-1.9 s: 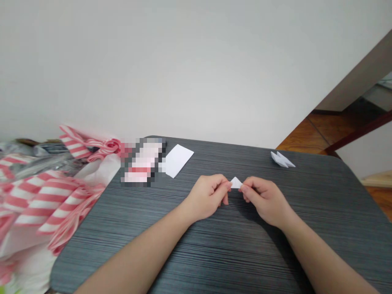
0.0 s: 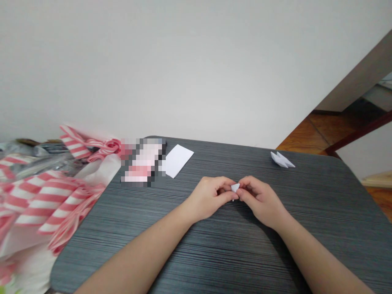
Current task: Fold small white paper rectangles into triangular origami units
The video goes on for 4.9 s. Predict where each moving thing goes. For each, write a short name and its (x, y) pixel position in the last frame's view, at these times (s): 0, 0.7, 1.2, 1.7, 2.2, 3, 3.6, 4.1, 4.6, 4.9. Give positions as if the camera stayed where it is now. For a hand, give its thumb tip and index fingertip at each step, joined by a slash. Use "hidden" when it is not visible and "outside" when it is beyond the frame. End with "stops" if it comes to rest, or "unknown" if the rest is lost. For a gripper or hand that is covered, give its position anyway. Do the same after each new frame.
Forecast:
left hand: (237, 196)/(239, 191) (236, 192)/(237, 190) (232, 189)/(236, 182) (236, 191)/(236, 179) (235, 190)/(236, 189) (234, 188)/(233, 192) (234, 185)/(231, 194) (234, 187)/(233, 195) (234, 187)/(232, 197) (233, 186)/(234, 193)
right hand: (238, 191)/(237, 192) (239, 189)/(235, 191) (241, 191)/(231, 187) (239, 192)/(231, 191) (238, 190)/(236, 183) (234, 191)/(239, 199) (237, 190)/(237, 196) (236, 191)/(239, 200) stops

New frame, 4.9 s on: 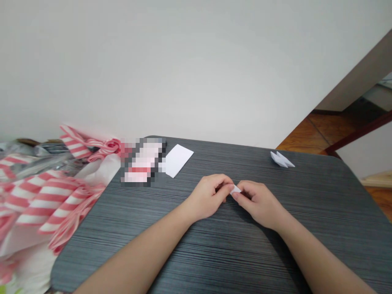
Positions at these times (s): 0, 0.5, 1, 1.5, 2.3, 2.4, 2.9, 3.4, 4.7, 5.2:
left hand: (232, 186)/(233, 193) (233, 187)/(232, 196) (233, 185)/(233, 194) (228, 181)/(230, 186) (231, 184)/(233, 185) (230, 183)/(233, 186) (231, 181)/(232, 182) (234, 188)/(232, 193) (234, 189)/(233, 197) (232, 185)/(228, 195)
right hand: (234, 193)/(238, 203) (235, 192)/(238, 202) (237, 189)/(238, 198) (241, 184)/(239, 186) (238, 188)/(237, 187) (240, 186)/(239, 188) (243, 185)/(242, 189) (242, 186)/(241, 191) (238, 189)/(238, 196) (239, 190)/(240, 198)

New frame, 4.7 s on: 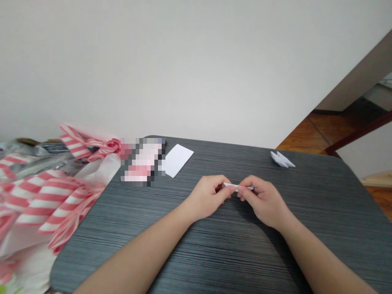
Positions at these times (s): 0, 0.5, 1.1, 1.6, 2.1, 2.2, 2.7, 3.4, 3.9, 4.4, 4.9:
left hand: (235, 188)/(233, 196) (232, 184)/(229, 195) (233, 186)/(230, 200) (229, 184)/(228, 195) (228, 183)/(226, 195) (228, 182)/(225, 194) (227, 179)/(224, 191) (234, 189)/(232, 198) (234, 191)/(235, 197) (233, 190)/(232, 198) (236, 193)/(236, 197)

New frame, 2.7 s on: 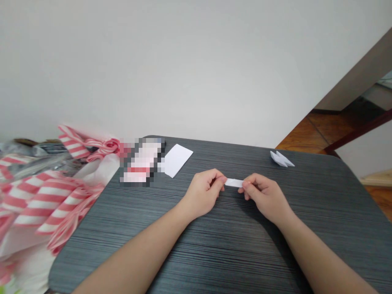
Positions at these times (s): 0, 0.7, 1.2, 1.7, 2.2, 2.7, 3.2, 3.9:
left hand: (226, 178)/(223, 190) (234, 188)/(231, 197) (233, 190)/(234, 196) (232, 189)/(231, 197) (235, 193)/(235, 196) (236, 193)/(233, 199) (234, 191)/(234, 198) (233, 188)/(231, 194)
right hand: (242, 184)/(241, 191) (238, 191)/(237, 199) (237, 190)/(237, 197) (238, 190)/(238, 195) (238, 187)/(240, 193) (236, 190)/(237, 193) (237, 188)/(234, 191) (238, 188)/(238, 188)

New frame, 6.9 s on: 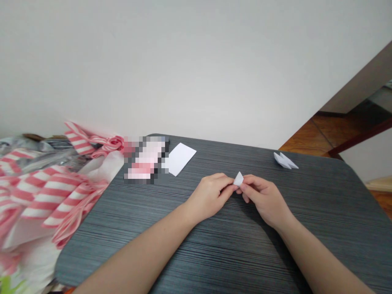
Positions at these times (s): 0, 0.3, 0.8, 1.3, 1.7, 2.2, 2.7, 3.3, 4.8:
folded white paper origami unit: (238, 180) (238, 180) (240, 179) (237, 178) (237, 180) (238, 180) (239, 179) (272, 160) (285, 162)
left hand: (236, 186)/(236, 191) (235, 187)/(236, 194) (231, 184)/(239, 181) (227, 176)/(229, 177) (230, 180)/(233, 182) (228, 178)/(231, 180) (227, 177)/(230, 180) (231, 177)/(232, 173) (224, 176)/(228, 174)
right hand: (240, 186)/(237, 190) (239, 187)/(238, 194) (247, 179)/(245, 178) (248, 183)/(246, 186) (248, 183)/(244, 186) (249, 183)/(245, 186) (250, 182)/(246, 180) (281, 167)/(278, 168) (312, 164)/(309, 158)

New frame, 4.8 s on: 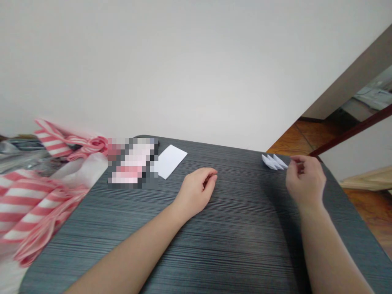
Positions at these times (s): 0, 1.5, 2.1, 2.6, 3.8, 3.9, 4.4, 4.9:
white paper rectangle: hidden (184, 147) (227, 181) (231, 183) (229, 186) (229, 185) (231, 184) (231, 183)
stack of white paper rectangles: (170, 162) (183, 158) (175, 161) stops
left hand: (214, 178)/(218, 176) (176, 154)/(177, 152) (215, 173)/(215, 175) (220, 180)/(221, 176) (222, 180)/(223, 176) (222, 180)/(223, 172) (223, 182)/(222, 187) (225, 183)/(223, 186)
right hand: (294, 165)/(291, 160) (245, 184)/(242, 187) (241, 187)/(234, 185) (239, 184)/(235, 178) (235, 190)/(233, 182) (236, 189)/(234, 182) (237, 187)/(236, 180) (238, 185)/(237, 179)

